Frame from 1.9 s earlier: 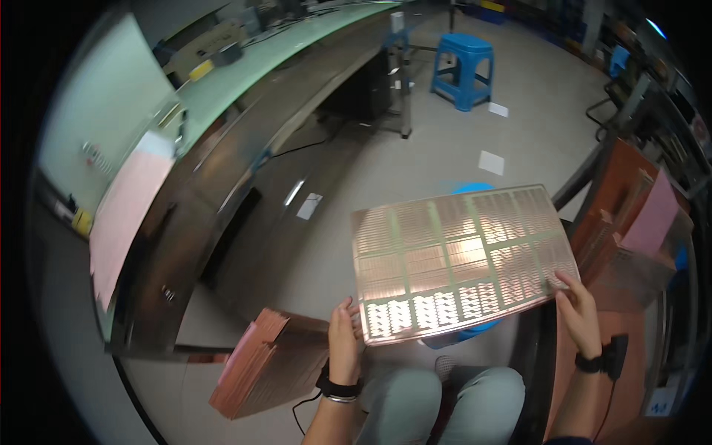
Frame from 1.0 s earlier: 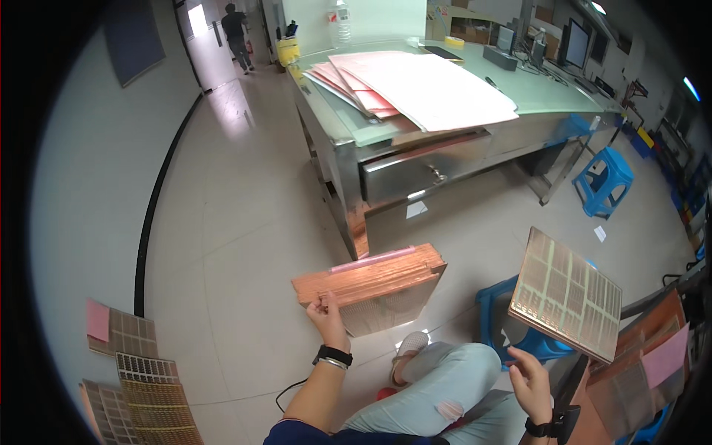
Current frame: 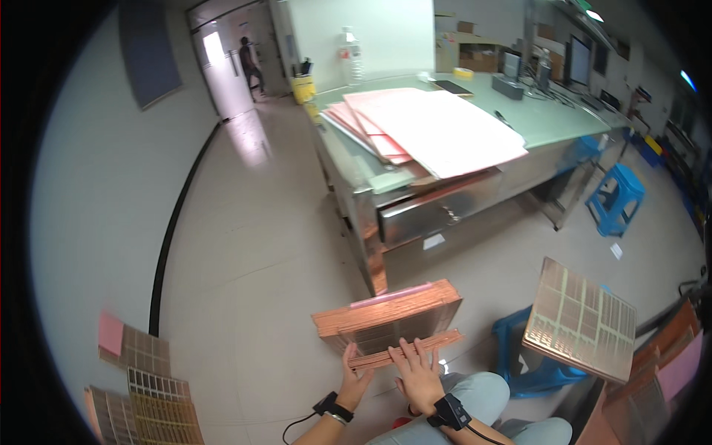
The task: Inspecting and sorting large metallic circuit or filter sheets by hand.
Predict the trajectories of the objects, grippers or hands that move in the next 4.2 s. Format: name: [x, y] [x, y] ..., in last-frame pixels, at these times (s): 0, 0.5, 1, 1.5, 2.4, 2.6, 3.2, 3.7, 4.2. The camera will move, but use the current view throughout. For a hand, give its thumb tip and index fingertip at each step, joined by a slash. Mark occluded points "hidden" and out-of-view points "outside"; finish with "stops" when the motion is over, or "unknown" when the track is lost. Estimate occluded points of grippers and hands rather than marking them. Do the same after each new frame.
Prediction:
bunch of copper patterned sheets: [403, 348] [407, 363] [448, 366] [467, 341] [450, 368] [448, 364] [450, 363] [470, 362] [543, 380]
left hand: [369, 365]/[351, 346] [375, 385]/[369, 369] [425, 402]/[431, 381] [456, 373]/[456, 347] [382, 365]/[387, 374] [371, 329]/[376, 336] [366, 310]/[368, 317] [418, 363]/[419, 372] [452, 335]/[450, 347]
right hand: [399, 379]/[393, 350] [441, 390]/[454, 367] [452, 364]/[452, 367] [470, 333]/[471, 328] [465, 343]/[467, 337] [457, 351]/[465, 343] [474, 352]/[491, 341] [533, 380]/[543, 351] [618, 412]/[616, 393]

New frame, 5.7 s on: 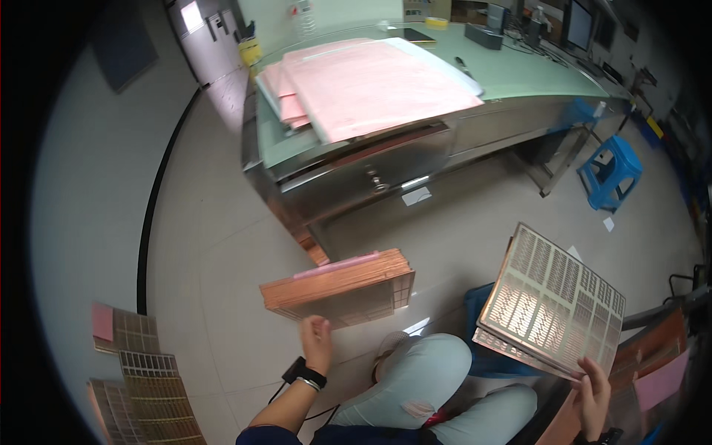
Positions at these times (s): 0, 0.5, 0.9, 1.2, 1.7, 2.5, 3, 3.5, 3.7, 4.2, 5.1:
bunch of copper patterned sheets: [350, 306] [344, 314] [384, 338] [389, 333] [389, 343] [440, 376] [504, 358] [552, 319] [558, 315] [552, 312] [564, 313]
left hand: [328, 323]/[321, 319] [310, 332]/[305, 321] [377, 376]/[372, 373] [384, 378]/[378, 377] [389, 384]/[384, 385] [349, 351]/[363, 357] [379, 317]/[392, 326] [463, 266]/[450, 278] [478, 276]/[458, 285] [479, 281]/[467, 285] [469, 310]/[472, 282]
right hand: [585, 377]/[586, 359] [419, 390]/[415, 371] [387, 352]/[384, 355] [385, 351]/[387, 350] [400, 366]/[396, 368] [491, 429]/[490, 413] [583, 401]/[572, 401] [613, 354]/[601, 355] [617, 349]/[610, 353] [601, 368]/[610, 359] [611, 382]/[617, 370]

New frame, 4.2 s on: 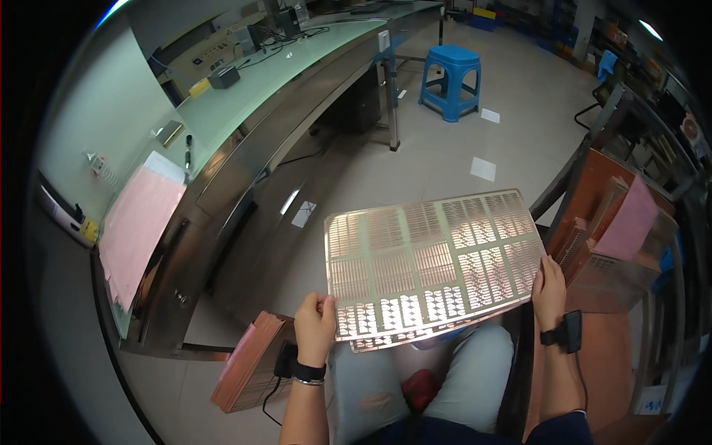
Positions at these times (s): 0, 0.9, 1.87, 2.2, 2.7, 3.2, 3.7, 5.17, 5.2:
bunch of copper patterned sheets: [434, 267] [438, 272] [437, 287] [463, 321] [483, 267] [430, 311] [436, 324] [455, 331] [454, 330]
left hand: [330, 297]/[326, 305] [310, 342]/[306, 314] [368, 357]/[368, 323] [374, 361]/[383, 328] [371, 363]/[384, 337] [299, 340]/[314, 340] [298, 335]/[308, 330] [298, 353]/[329, 342] [299, 353]/[332, 341]
right hand: [541, 273]/[546, 257] [561, 280]/[561, 263] [573, 340]/[547, 320] [529, 341]/[512, 324] [513, 337]/[508, 311] [579, 323]/[564, 308] [559, 333]/[549, 322] [573, 335]/[565, 327] [574, 335]/[566, 327]

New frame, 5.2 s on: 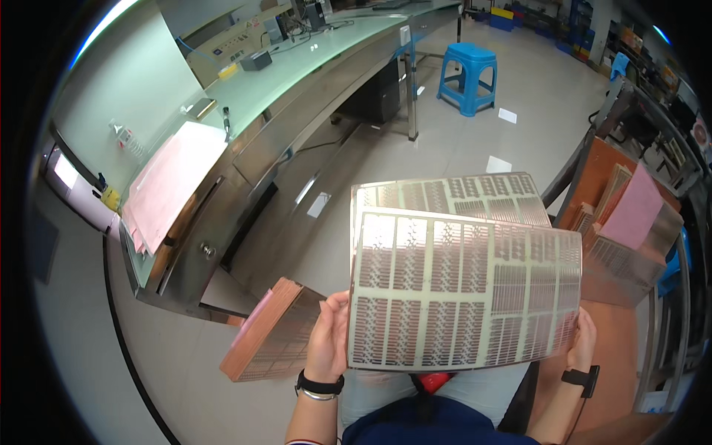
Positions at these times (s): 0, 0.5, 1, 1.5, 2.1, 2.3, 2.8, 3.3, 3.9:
bunch of copper patterned sheets: [467, 293] [468, 294] [464, 299] [466, 295] [437, 230] [446, 245] [454, 263] [454, 265] [492, 240]
left hand: [320, 303]/[352, 294] [325, 295]/[363, 283] [318, 297]/[325, 287] [314, 290]/[313, 258] [414, 321]/[417, 292] [398, 314]/[399, 292] [391, 318]/[395, 296] [382, 319]/[387, 293] [341, 313]/[383, 291]
right hand: [581, 314]/[573, 306] [589, 311]/[579, 305] [597, 307]/[592, 296] [610, 307]/[609, 283] [537, 310]/[525, 294] [556, 308]/[537, 298] [540, 319]/[527, 310] [540, 323]/[524, 316] [550, 292]/[549, 265]

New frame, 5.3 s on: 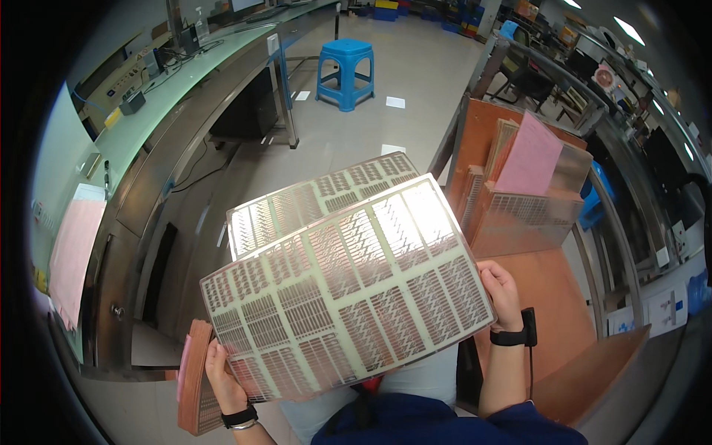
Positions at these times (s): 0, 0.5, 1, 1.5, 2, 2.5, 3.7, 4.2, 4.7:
bunch of copper patterned sheets: [350, 294] [354, 295] [369, 287] [400, 284] [348, 216] [368, 274] [366, 273] [364, 266] [352, 259]
left hand: [218, 344]/[226, 337] [218, 343]/[227, 332] [149, 355]/[145, 331] [189, 302]/[187, 277] [318, 340]/[314, 304] [320, 348]/[324, 328] [308, 343]/[332, 339] [281, 351]/[315, 341] [278, 350]/[281, 327]
right hand: [485, 270]/[471, 269] [477, 267]/[463, 266] [478, 268]/[479, 257] [490, 262]/[467, 247] [446, 278]/[428, 266] [463, 296]/[446, 298] [447, 293]/[429, 292] [437, 298]/[418, 291] [482, 267]/[469, 257]

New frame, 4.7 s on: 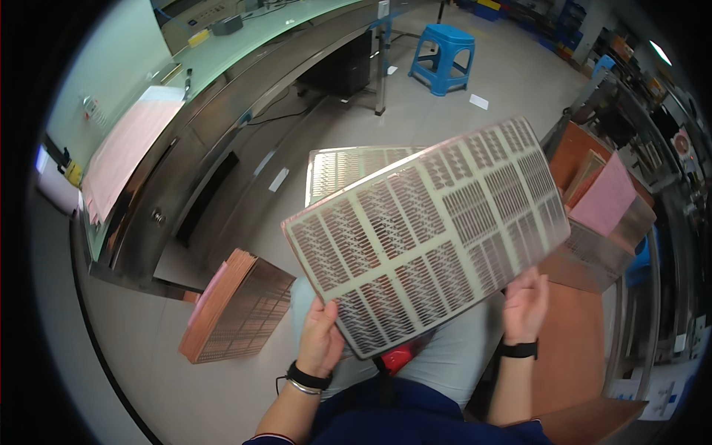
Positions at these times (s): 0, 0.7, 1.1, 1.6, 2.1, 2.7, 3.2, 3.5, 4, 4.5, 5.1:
bunch of copper patterned sheets: [434, 234] [404, 265] [403, 274] [419, 277] [416, 274] [395, 218] [388, 215] [419, 231] [442, 223] [437, 204] [438, 250]
left hand: [331, 301]/[339, 280] [275, 286]/[299, 279] [282, 284]/[296, 283] [279, 285]/[292, 285] [275, 286]/[286, 289] [229, 278]/[263, 241] [313, 261]/[323, 240] [337, 262]/[348, 240] [306, 253]/[348, 235] [315, 273]/[326, 255] [281, 272]/[308, 265]
right hand: [543, 281]/[535, 268] [539, 282]/[529, 272] [542, 286]/[529, 274] [551, 286]/[536, 275] [548, 289]/[537, 280] [526, 286]/[510, 272] [539, 279]/[510, 264] [514, 268]/[490, 255] [511, 255]/[501, 236] [554, 252]/[545, 239] [578, 273]/[567, 262]

